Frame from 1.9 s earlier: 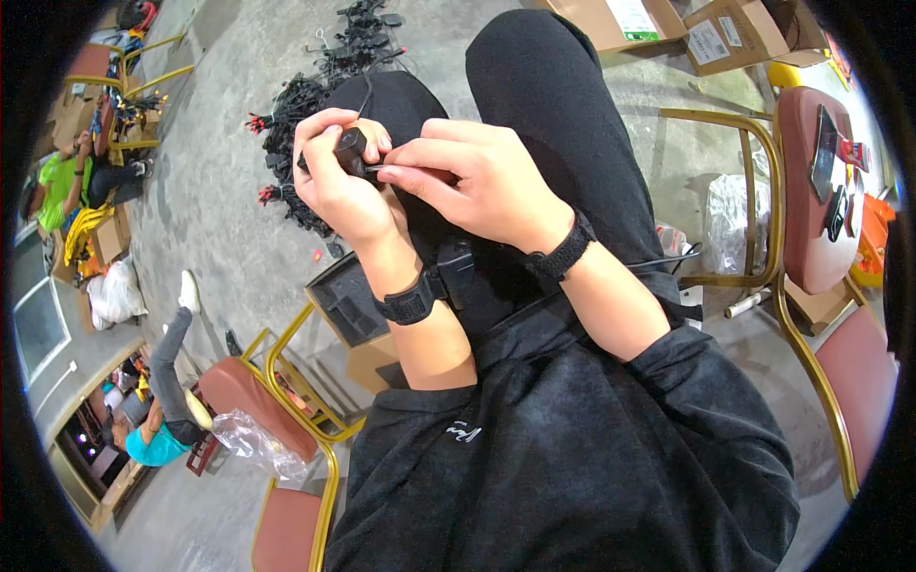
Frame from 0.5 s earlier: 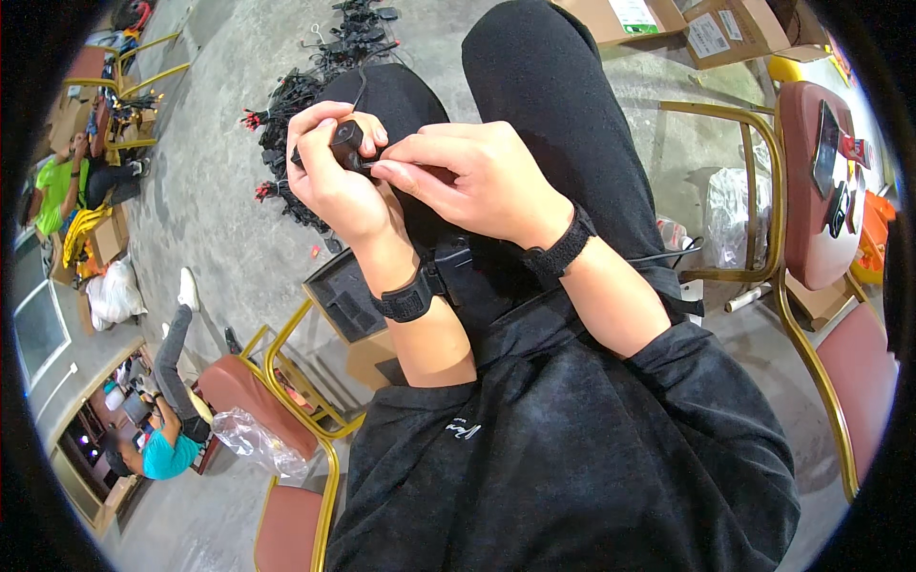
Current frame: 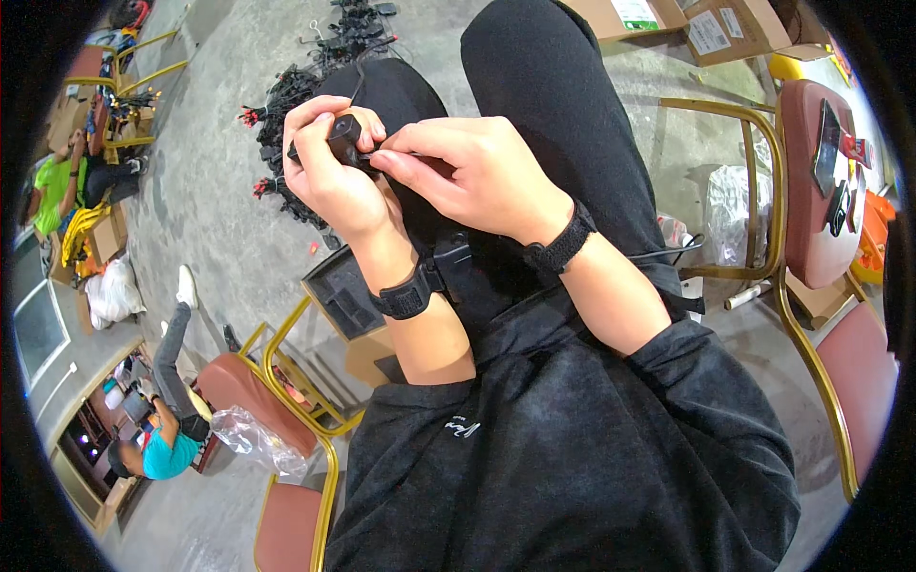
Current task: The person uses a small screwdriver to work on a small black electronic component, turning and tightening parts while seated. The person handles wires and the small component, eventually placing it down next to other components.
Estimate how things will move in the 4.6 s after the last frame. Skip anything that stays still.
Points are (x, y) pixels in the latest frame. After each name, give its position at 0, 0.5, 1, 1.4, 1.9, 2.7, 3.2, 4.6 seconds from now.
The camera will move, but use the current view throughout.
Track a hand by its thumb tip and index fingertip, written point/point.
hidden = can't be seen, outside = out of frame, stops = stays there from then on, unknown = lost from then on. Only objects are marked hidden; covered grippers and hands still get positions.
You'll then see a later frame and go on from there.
right hand: (385, 166)/(394, 158) (382, 166)/(396, 159) (382, 168)/(391, 158) (378, 172)/(399, 167) (380, 174)/(400, 170) (376, 176)/(404, 174) (377, 177)/(401, 171) (376, 175)/(395, 165)

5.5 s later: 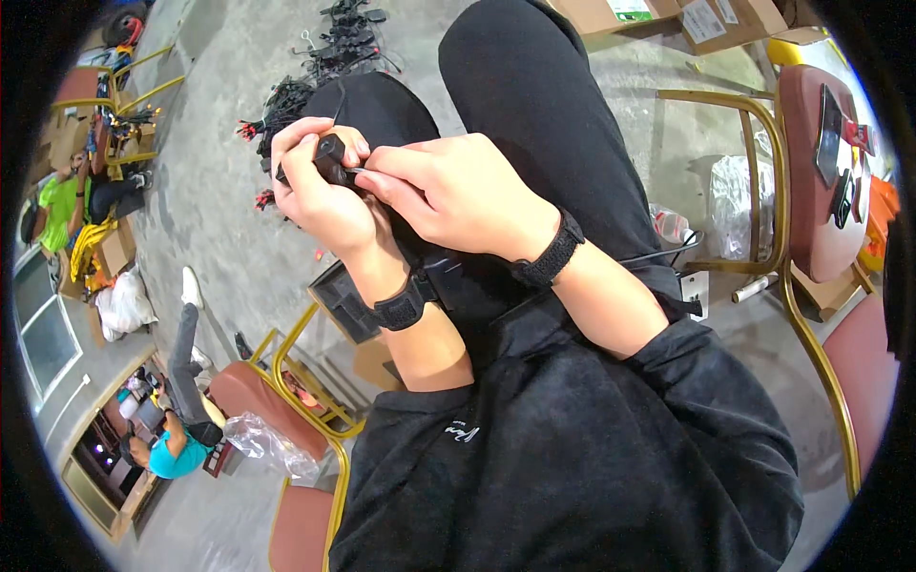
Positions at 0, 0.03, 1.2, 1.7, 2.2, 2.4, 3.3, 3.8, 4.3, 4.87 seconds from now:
small black electronic component with cable: (332, 160) (331, 161) (327, 159) (328, 156) (327, 156) (327, 156) (321, 156) (314, 151) stops
thin metal screwdriver (hex key): (356, 170) (356, 171) (352, 169) (379, 159) (380, 161) (381, 162) (375, 164) (377, 159) (379, 161) (346, 157)
right hand: (368, 186)/(386, 186) (368, 185)/(387, 186) (364, 183)/(381, 177) (372, 173)/(392, 168) unknown

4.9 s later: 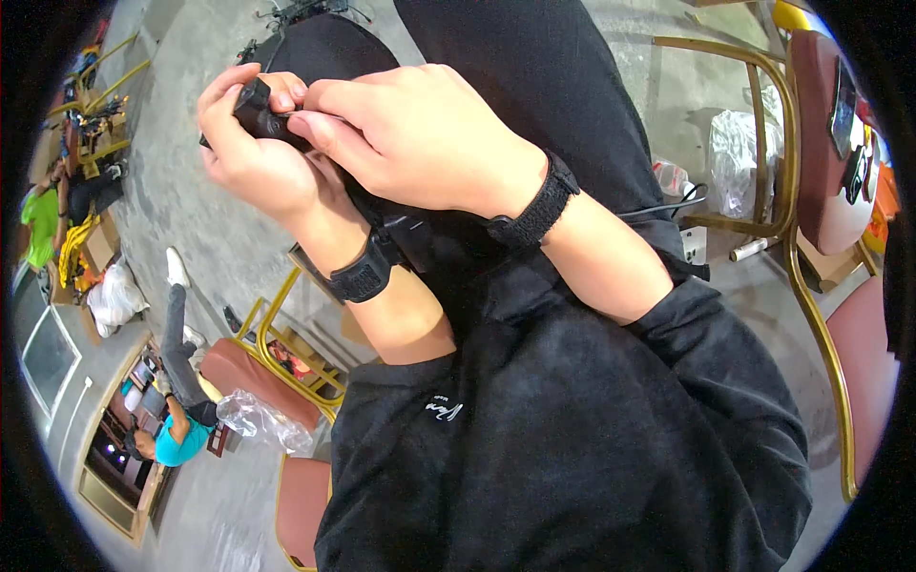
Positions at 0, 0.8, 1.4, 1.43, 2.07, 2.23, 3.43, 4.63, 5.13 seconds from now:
small black electronic component with cable: (258, 110) (265, 145) (274, 185) (274, 181) (342, 97) (320, 110) (338, 95) (422, 47) (404, 48)
thin metal screwdriver (hex key): (286, 114) (295, 157) (340, 107) (339, 100) (340, 187) (420, 106) (392, 129) (464, 76) (443, 91)
left hand: (222, 97)/(253, 72) (224, 122)/(247, 105) (228, 166)/(246, 148) (230, 161)/(249, 146) (311, 75)/(319, 66) (331, 65)/(338, 52) (351, 87)/(348, 101) (397, 30)/(423, 28) (381, 32)/(400, 42)
right hand: (309, 132)/(331, 127) (310, 173)/(345, 157) (320, 235)/(344, 209) (320, 232)/(342, 208) (348, 204)/(354, 174) (363, 150)/(378, 131) (354, 124)/(387, 131) (453, 29)/(467, 51) (433, 37)/(438, 58)

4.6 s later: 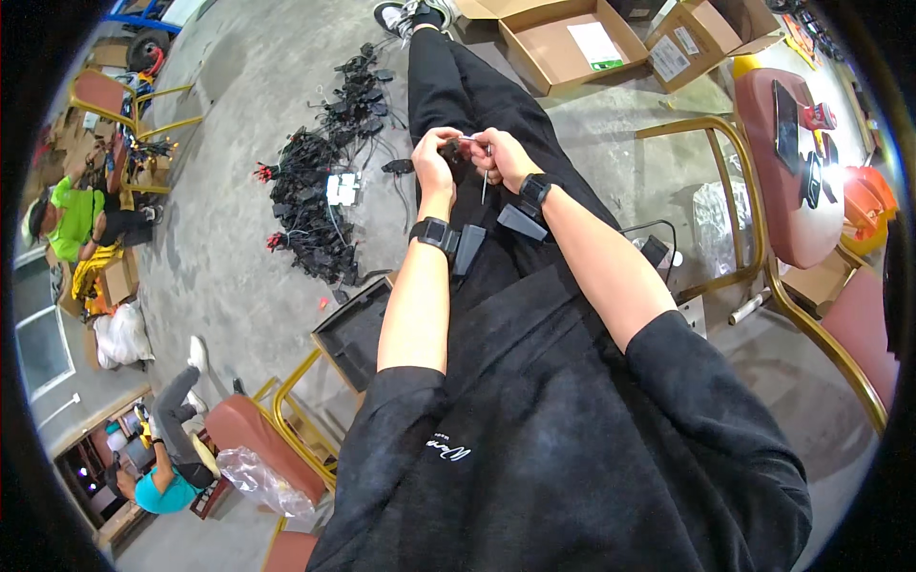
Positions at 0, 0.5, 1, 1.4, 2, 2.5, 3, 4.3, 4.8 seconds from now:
small black electronic component with cable: (451, 150) (437, 151) (437, 134) (437, 126) (437, 122) (433, 123) (437, 152) (427, 162) (431, 158)
thin metal screwdriver (hex key): (484, 174) (467, 188) (477, 176) (486, 162) (471, 159) (469, 156) (486, 157) (440, 163) (468, 180)
left hand: (433, 134)/(453, 134) (420, 135)/(433, 145) (418, 115)/(431, 129) (415, 105)/(435, 123) (416, 101)/(436, 113) (413, 104)/(431, 115) (418, 127)/(439, 139) (412, 142)/(431, 150) (416, 141)/(434, 148)
right hand: (476, 135)/(486, 154) (460, 142)/(464, 159) (477, 128)/(493, 143) (506, 114)/(520, 132) (494, 110)/(501, 132) (499, 103)/(504, 128) (488, 100)/(491, 127) (448, 158)/(446, 168) (448, 159)/(452, 177)

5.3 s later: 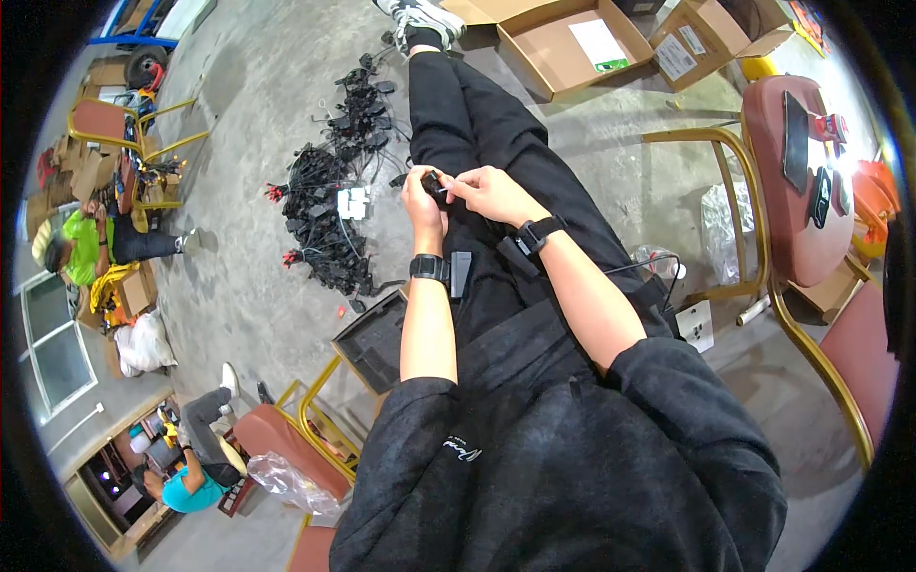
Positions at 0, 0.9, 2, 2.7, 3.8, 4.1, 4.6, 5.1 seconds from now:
small black electronic component with cable: (432, 186) (434, 185) (433, 186) (435, 186) (469, 203) (482, 206) (468, 206) (462, 209)
thin metal screwdriver (hex key): (449, 192) (479, 214) (450, 185) (479, 216) (472, 141) (469, 162) (458, 160) (450, 160)
left hand: (415, 168)/(434, 172) (416, 168)/(433, 171) (416, 167)/(434, 170) (417, 167)/(434, 172) (470, 171)/(485, 174) (483, 181)/(494, 188) (468, 177)/(478, 190) (459, 176)/(472, 189)
right hand: (448, 187)/(455, 201) (448, 186)/(455, 203) (447, 181)/(449, 194) (449, 181)/(453, 201) (477, 145)/(464, 158) (478, 168)/(467, 173) (781, 126)/(807, 130) (775, 124)/(811, 131)

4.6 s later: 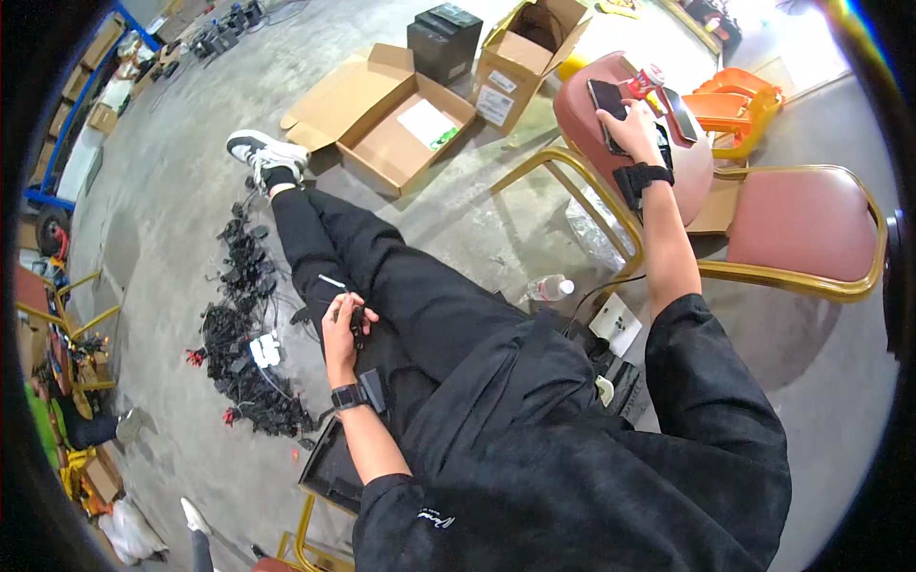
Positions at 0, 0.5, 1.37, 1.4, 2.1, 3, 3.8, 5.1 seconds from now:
small black electronic component with cable: (356, 320) (353, 324) (355, 322) (355, 322) (333, 320) stops
thin metal screwdriver (hex key): (334, 283) (327, 286) (331, 288) (330, 286) (343, 316) (340, 318) (377, 331) (341, 315)
left hand: (347, 295)/(360, 303) (339, 297)/(355, 304) (346, 301)/(353, 294) (346, 300)/(352, 292) (314, 306)/(326, 304) stops
right hand: (598, 113)/(624, 100) (593, 113)/(629, 97) (342, 295)/(339, 301) (343, 291)/(341, 299) (345, 313)/(350, 326) (342, 322)/(346, 324) (347, 316)/(352, 326) (344, 318)/(341, 320)

